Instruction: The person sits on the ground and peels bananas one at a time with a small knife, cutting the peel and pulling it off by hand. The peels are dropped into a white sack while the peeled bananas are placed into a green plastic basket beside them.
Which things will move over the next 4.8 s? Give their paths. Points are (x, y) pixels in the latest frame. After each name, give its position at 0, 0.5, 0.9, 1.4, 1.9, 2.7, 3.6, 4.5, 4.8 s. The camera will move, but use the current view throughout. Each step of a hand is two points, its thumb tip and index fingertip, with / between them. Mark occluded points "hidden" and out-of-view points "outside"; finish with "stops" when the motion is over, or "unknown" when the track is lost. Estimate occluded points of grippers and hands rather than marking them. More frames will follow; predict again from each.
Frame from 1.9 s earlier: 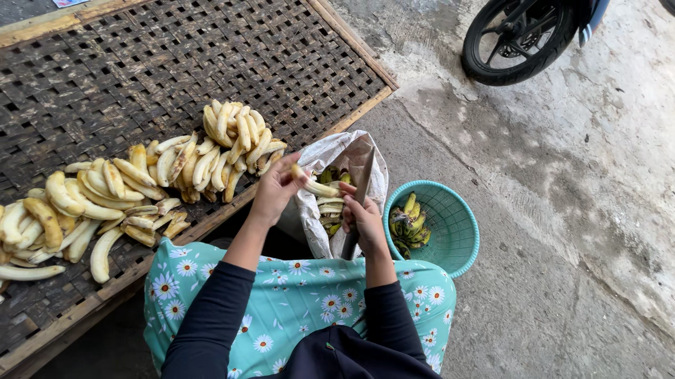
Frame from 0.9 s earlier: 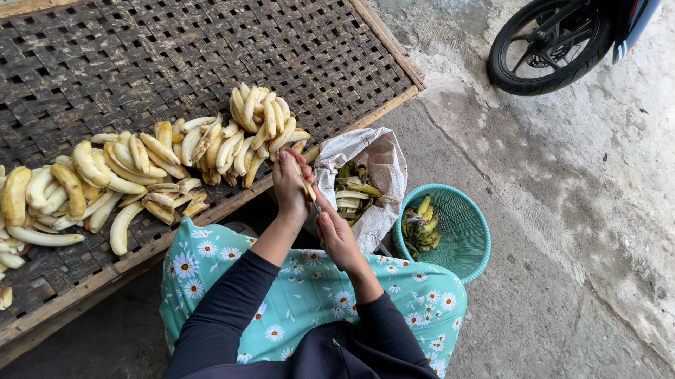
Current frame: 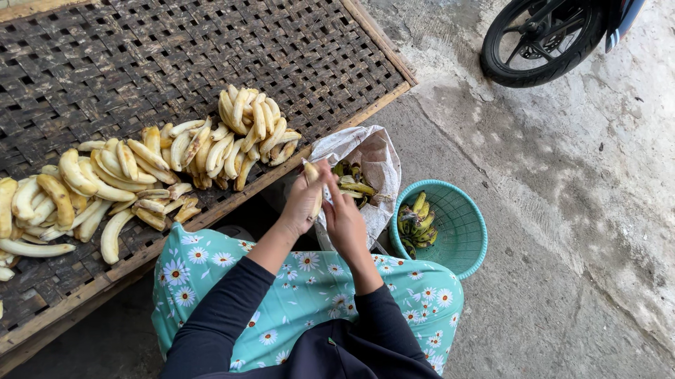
knife with dark handle: (328, 198) (489, 224) (462, 289) (449, 274) (435, 219) (375, 198) (376, 191) (360, 210) (370, 214)
small banana: hidden hidden hidden (405, 209) (410, 186) (349, 187) (351, 191) (341, 185) (290, 165)
left hand: (321, 173)/(328, 165) (292, 108)/(276, 81) (418, 242)/(426, 231) (410, 213)/(405, 202) (407, 195)/(416, 179) (342, 194)/(354, 184) (348, 196)/(348, 181) (338, 182)/(339, 178) (291, 158)/(285, 151)
right hand: (323, 205)/(329, 178) (484, 231)/(514, 224) (500, 277)/(506, 274) (478, 257)/(477, 254) (446, 212)/(441, 190) (381, 187)/(365, 204) (357, 186)/(360, 178) (353, 189)/(351, 188) (366, 189)/(374, 174)

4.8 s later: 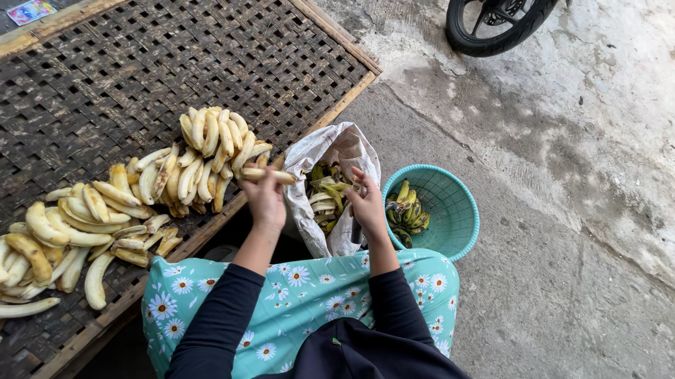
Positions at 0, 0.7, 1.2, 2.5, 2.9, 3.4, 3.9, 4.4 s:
knife with dark handle: (356, 211) (353, 197) (358, 192) (326, 201) (380, 215) (308, 217) (298, 216) (309, 222)
small banana: (268, 176) (329, 189) (328, 190) (305, 199) (287, 197) (279, 188) (285, 195) (299, 196)
left hand: (268, 169)/(261, 163) (334, 193)/(333, 180) (324, 188)/(330, 186) (295, 173)/(306, 168) (259, 176)/(282, 172) (252, 170)/(266, 162) (254, 159)/(266, 159) (272, 167)/(284, 170)
right hand: (348, 186)/(353, 170) (338, 185)/(339, 184) (342, 186)/(338, 187) (330, 208)/(324, 180) (375, 184)/(384, 166) (315, 218)/(306, 193) (304, 223)/(296, 196) (307, 214)/(303, 188)

